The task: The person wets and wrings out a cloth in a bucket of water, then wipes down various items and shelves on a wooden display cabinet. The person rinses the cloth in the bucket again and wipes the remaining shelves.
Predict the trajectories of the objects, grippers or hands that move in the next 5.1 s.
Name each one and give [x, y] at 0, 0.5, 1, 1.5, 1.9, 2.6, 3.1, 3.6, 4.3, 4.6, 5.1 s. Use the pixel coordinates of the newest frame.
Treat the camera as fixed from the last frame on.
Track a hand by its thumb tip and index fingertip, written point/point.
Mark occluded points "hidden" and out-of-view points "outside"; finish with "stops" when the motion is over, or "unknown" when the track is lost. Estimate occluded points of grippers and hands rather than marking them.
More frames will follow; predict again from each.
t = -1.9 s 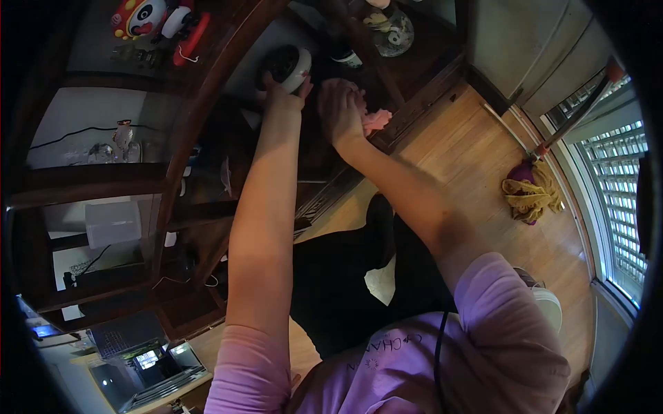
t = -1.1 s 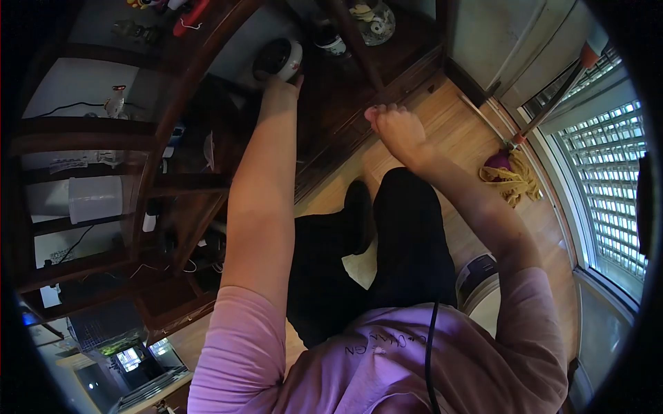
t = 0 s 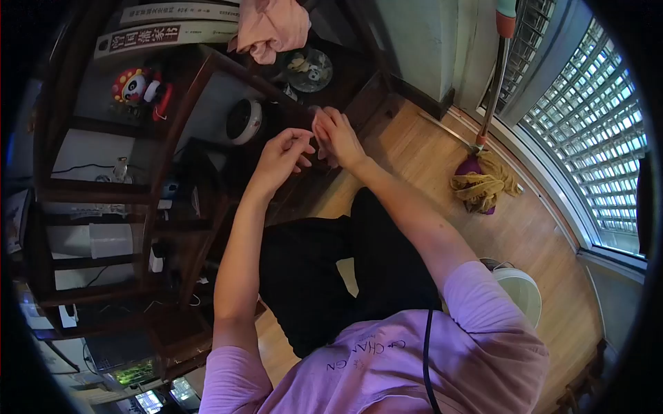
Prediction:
pink cloth: [322, 137] outside [389, 72] outside outside [303, 12] [140, 23] [238, 6] outside outside outside
pale pink crumpled cloth: [271, 27] [271, 27] [271, 27] [351, 185] [352, 196] [369, 184] [380, 184] [362, 176] [356, 177] [366, 180] [365, 172]
left hand: [307, 138]/[310, 138] [297, 141]/[297, 137] [300, 81]/[295, 61] [340, 177]/[348, 158] [348, 186]/[354, 173] [360, 178]/[367, 168] [365, 175]/[371, 164] [344, 171]/[349, 163] [339, 169]/[346, 156] [343, 169]/[351, 156] [341, 159]/[346, 150]
right hand: [321, 128]/[316, 110] [336, 6]/outside [386, 70]/[391, 62] [248, 6]/outside [263, 7]/[265, 3] [272, 17]/[287, 4] [142, 28]/[129, 6] outside outside outside outside

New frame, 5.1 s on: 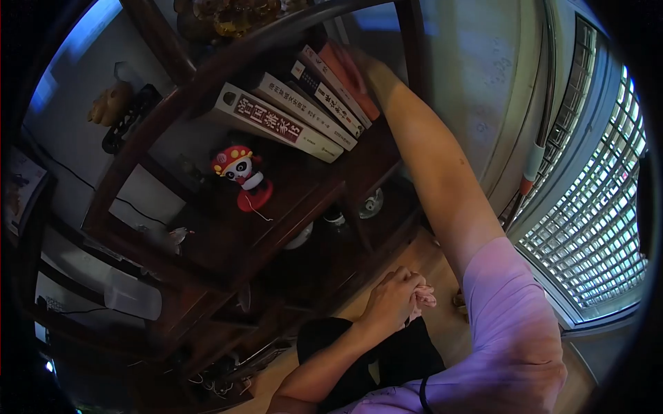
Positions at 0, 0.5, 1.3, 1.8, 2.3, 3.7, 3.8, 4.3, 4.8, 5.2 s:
pink cloth: [347, 64] [373, 114] [380, 210] [395, 138] [396, 196] [360, 221] [343, 234] [331, 271] [247, 258] [340, 294]
pale pink crumpled cloth: [421, 298] [428, 300] [435, 296] [425, 301] [407, 306] [406, 304] [409, 309] [369, 346] [380, 330] [382, 364]
left hand: [413, 291]/[419, 284] [422, 293]/[426, 288] [434, 288]/[437, 279] [426, 292]/[431, 284] [406, 298]/[409, 293] [407, 294]/[403, 293] [408, 302]/[408, 294] [360, 342]/[372, 330] [379, 324]/[388, 310] [386, 363]/[402, 357]
right hand: [328, 46]/[322, 58] [366, 109]/[376, 114] [378, 221]/[374, 206] [405, 159]/[399, 137] [401, 214]/[401, 186] [372, 224]/[360, 212] [357, 234]/[344, 224] [327, 277]/[319, 253] [244, 259]/[233, 245] [340, 283]/[330, 283]

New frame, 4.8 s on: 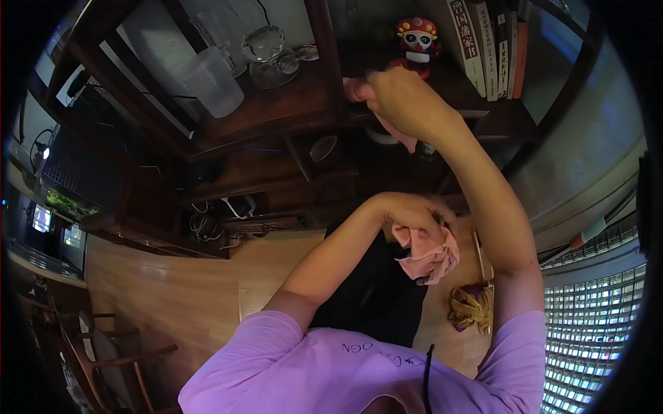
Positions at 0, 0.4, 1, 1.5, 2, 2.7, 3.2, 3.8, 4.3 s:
pink cloth: [378, 107] [403, 203] [415, 185] [422, 205] [447, 189] [438, 396] [409, 395] [420, 396] [409, 395]
pale pink crumpled cloth: [427, 253] [411, 284] [412, 276] [392, 183] [383, 172] stops
left hand: [442, 241]/[451, 236] [427, 280]/[439, 286] [437, 274]/[447, 279] [399, 174]/[407, 170] [404, 175]/[399, 169] [469, 344]/[476, 339] [435, 397]/[436, 396] [419, 395]/[422, 395] [430, 386]/[434, 381]
right hand: [376, 106]/[373, 88] [409, 195]/[402, 188] [407, 202]/[408, 189] [420, 205]/[428, 198] [437, 186]/[453, 181] [429, 393]/[444, 398] [420, 375]/[426, 376] [408, 394]/[415, 395] [418, 396]/[419, 395]

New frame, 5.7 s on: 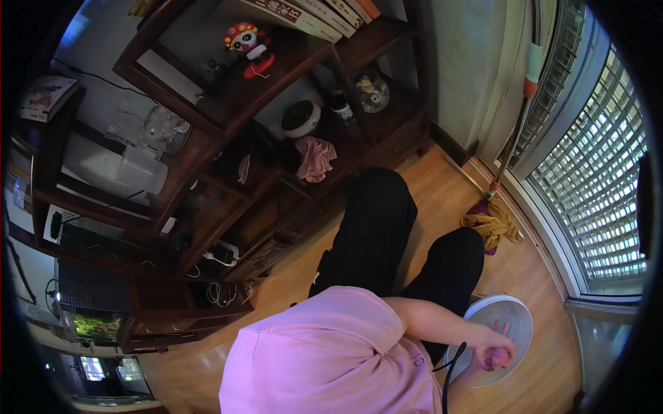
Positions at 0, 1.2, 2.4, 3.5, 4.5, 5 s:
pink cloth: [497, 357] [507, 349] [499, 336] [472, 175] [243, 90] [335, 148]
left hand: [511, 361]/[504, 367] [507, 350]/[502, 367] [498, 325]/[503, 319] [440, 133]/[458, 122] [216, 123]/[229, 101] [312, 176]/[321, 163]
right hand: [504, 341]/[498, 338] [512, 362]/[524, 348] [509, 327]/[501, 326] [534, 178]/[523, 178] [214, 112]/[213, 111] [309, 155]/[303, 152]

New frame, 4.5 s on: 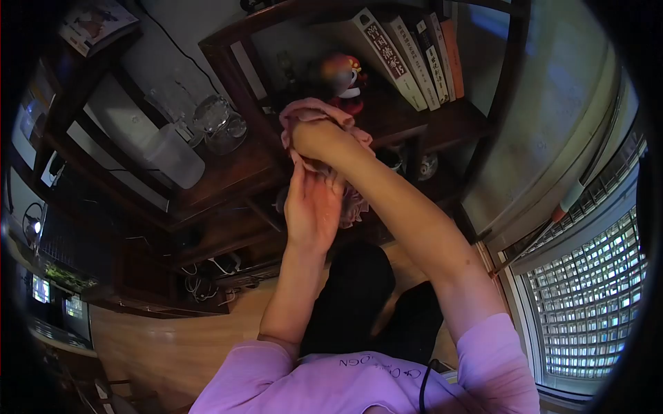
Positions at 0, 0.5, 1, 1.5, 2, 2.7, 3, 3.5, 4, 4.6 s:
pink cloth: [323, 126] [388, 221] [450, 180] [435, 203] [469, 149] [452, 220] [440, 182] [426, 175] [426, 182] [446, 171]
round glass jar with shells: [425, 166] [425, 166] [425, 161] [420, 161] [420, 163] [402, 168] [385, 182] [376, 193] [376, 187] [376, 187]
left hand: [297, 164]/[315, 142] [356, 236]/[367, 226] [413, 162]/[417, 147] [427, 167]/[429, 140] [438, 166]/[430, 140] [412, 165]/[399, 159] [396, 177]/[392, 157] [387, 186]/[386, 165] [420, 131]/[424, 110] [418, 150]/[432, 132]
right hand: [285, 137]/[282, 133] [365, 220]/[360, 214] [432, 175]/[434, 171] [423, 205]/[423, 198] [467, 158]/[474, 151] [448, 225]/[450, 219] [434, 184]/[441, 174] [416, 177]/[416, 171] [413, 186]/[414, 182] [445, 156]/[452, 148]

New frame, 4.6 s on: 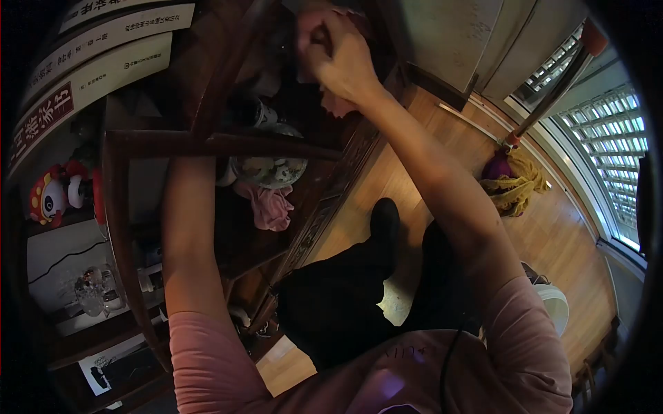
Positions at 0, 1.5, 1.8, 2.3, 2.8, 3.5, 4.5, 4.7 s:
pink cloth: [334, 62] [344, 59] [350, 80] [339, 50] [322, 53] [335, 90] [332, 89] [309, 85]
blue bottle with dark cap: hidden [301, 49] [308, 52] [286, 29] [285, 24] [283, 41] stops
small white bottle: [265, 83] [265, 83] [265, 83] [265, 83] [265, 83] [265, 83] [254, 66] [254, 66]
left hand: [280, 63]/[279, 21] [291, 64]/[302, 23] [295, 62]/[301, 20] [270, 57]/[263, 18] [252, 82]/[251, 36] [270, 32]/[252, 4] [251, 78]/[236, 52] [248, 77]/[235, 51]
right hand: [309, 41]/[311, 21] [333, 74]/[329, 54] [345, 99]/[339, 80] [312, 51]/[320, 34] [284, 59]/[279, 54] [323, 119]/[315, 109] [302, 108]/[297, 93] [279, 103]/[274, 89]

